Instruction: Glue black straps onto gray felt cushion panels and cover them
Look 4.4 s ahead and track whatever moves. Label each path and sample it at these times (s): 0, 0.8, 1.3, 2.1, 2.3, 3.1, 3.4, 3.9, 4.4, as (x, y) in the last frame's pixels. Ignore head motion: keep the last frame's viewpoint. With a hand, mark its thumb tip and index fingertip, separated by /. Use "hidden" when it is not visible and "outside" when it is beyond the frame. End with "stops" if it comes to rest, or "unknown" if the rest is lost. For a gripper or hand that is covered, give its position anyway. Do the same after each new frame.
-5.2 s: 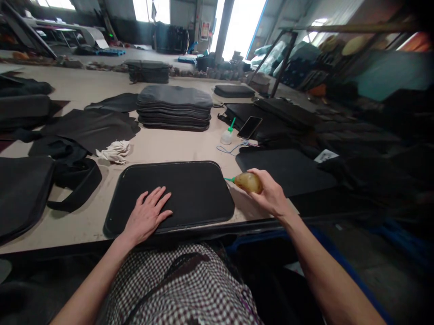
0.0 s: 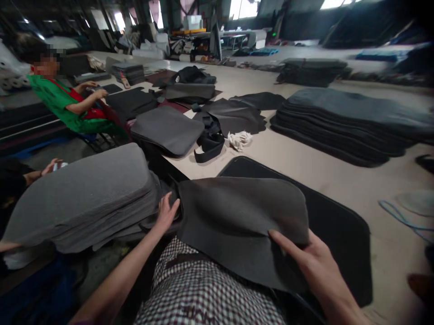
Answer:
gray felt panel: (241, 226) (243, 221) (295, 209) (292, 207) stops
right hand: (274, 234)/(272, 221) (368, 275)/(354, 262) (404, 262)/(427, 251) (364, 261)/(370, 251) (365, 261)/(373, 252) (361, 260)/(367, 251) (360, 260)/(366, 251) (352, 262)/(363, 246) (342, 265)/(328, 249)

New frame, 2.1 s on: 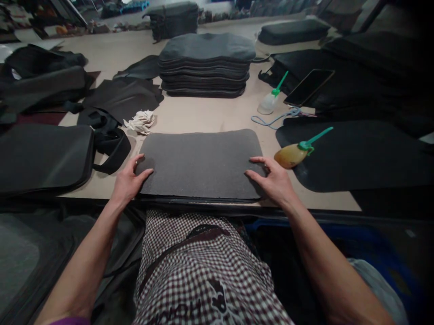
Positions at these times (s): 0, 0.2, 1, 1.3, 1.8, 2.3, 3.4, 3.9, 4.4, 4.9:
left hand: (152, 170)/(144, 156) (151, 171)/(144, 157) (152, 173)/(145, 159) (152, 173)/(145, 159) (149, 174)/(146, 162) (146, 174)/(144, 164) (186, 187)/(189, 164) (173, 160)/(170, 143) (180, 167)/(180, 150) (180, 167)/(179, 151)
right hand: (249, 171)/(250, 160) (249, 170)/(250, 160) (247, 172)/(248, 162) (247, 172)/(248, 162) (246, 175)/(245, 160) (244, 180)/(236, 175) (249, 181)/(236, 174) (250, 181)/(236, 173) (201, 178)/(206, 160) (245, 187)/(258, 172)

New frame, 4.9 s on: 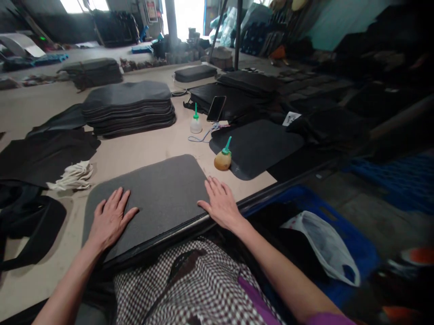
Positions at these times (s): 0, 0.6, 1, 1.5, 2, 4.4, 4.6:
amber glue bottle with green nozzle: (223, 161) (223, 159) (218, 150) (124, 197) (105, 217) (106, 223) (106, 193)
left hand: (134, 209)/(129, 192) (134, 209)/(129, 192) (135, 209)/(129, 192) (144, 216)/(137, 201) (145, 215)/(135, 198) (139, 212)/(137, 199) (141, 216)/(132, 199)
right hand: (199, 202)/(204, 184) (218, 165)/(227, 152) (218, 152)/(213, 145) (112, 203)/(117, 190) (92, 232)/(92, 211) (87, 231)/(92, 213) (93, 204)/(96, 187)

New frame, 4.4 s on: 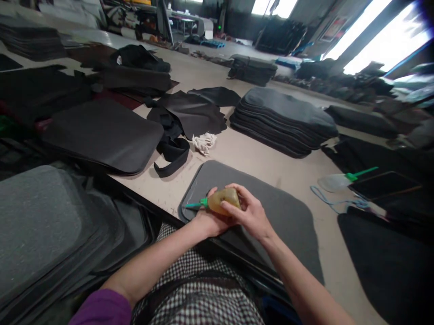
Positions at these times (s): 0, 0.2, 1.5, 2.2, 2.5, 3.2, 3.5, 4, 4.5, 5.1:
amber glue bottle with green nozzle: (223, 201) (235, 178) (269, 178) (338, 213) (374, 234) (336, 265) (245, 238) (258, 247) (361, 305) outside
left hand: (241, 215)/(241, 200) (245, 222)/(241, 198) (239, 209)/(237, 189) (236, 208)/(236, 190) (235, 207)/(235, 189) (213, 183)/(213, 176) (196, 201)/(194, 199) (195, 205)/(191, 200) (193, 203)/(188, 197) (194, 199)/(191, 196)
right hand: (223, 202)/(226, 188) (232, 183)/(237, 170) (268, 183)/(271, 169) (334, 217)/(343, 201) (365, 235)/(378, 221) (340, 271)/(343, 245) (240, 242)/(244, 224) (259, 253)/(256, 233) (359, 310)/(357, 281) outside

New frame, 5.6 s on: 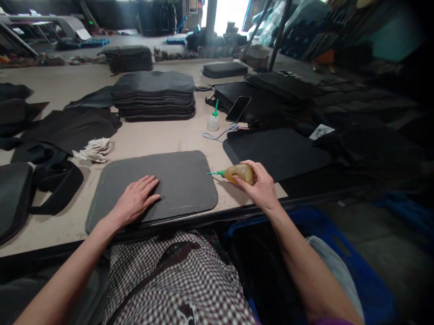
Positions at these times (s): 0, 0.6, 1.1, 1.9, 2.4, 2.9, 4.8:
amber glue bottle with green nozzle: (239, 174) (262, 167) (234, 166) (237, 174) (239, 180) (253, 203) (219, 148)
left hand: (158, 197)/(159, 181) (161, 197)/(160, 182) (161, 197)/(161, 183) (161, 197)/(161, 182) (161, 197)/(160, 182) (161, 197)/(160, 183) (61, 187)/(59, 187)
right hand: (236, 176)/(241, 165) (261, 166)/(267, 159) (232, 167)/(238, 157) (235, 177)/(242, 165) (237, 183)/(243, 170) (253, 208)/(259, 192) unknown

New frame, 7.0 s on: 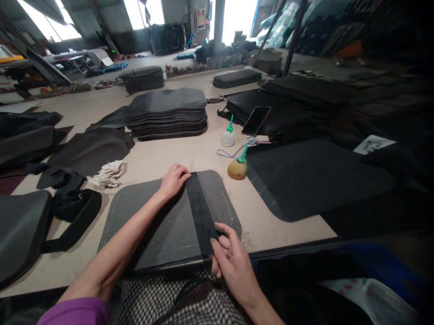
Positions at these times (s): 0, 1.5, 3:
black strap: (201, 215) (196, 216) (180, 222)
left hand: (189, 175)/(189, 176) (193, 184)/(192, 180) (74, 220)/(64, 222)
right hand: (213, 237)/(213, 226) (206, 244)/(207, 234) (189, 269)/(191, 253)

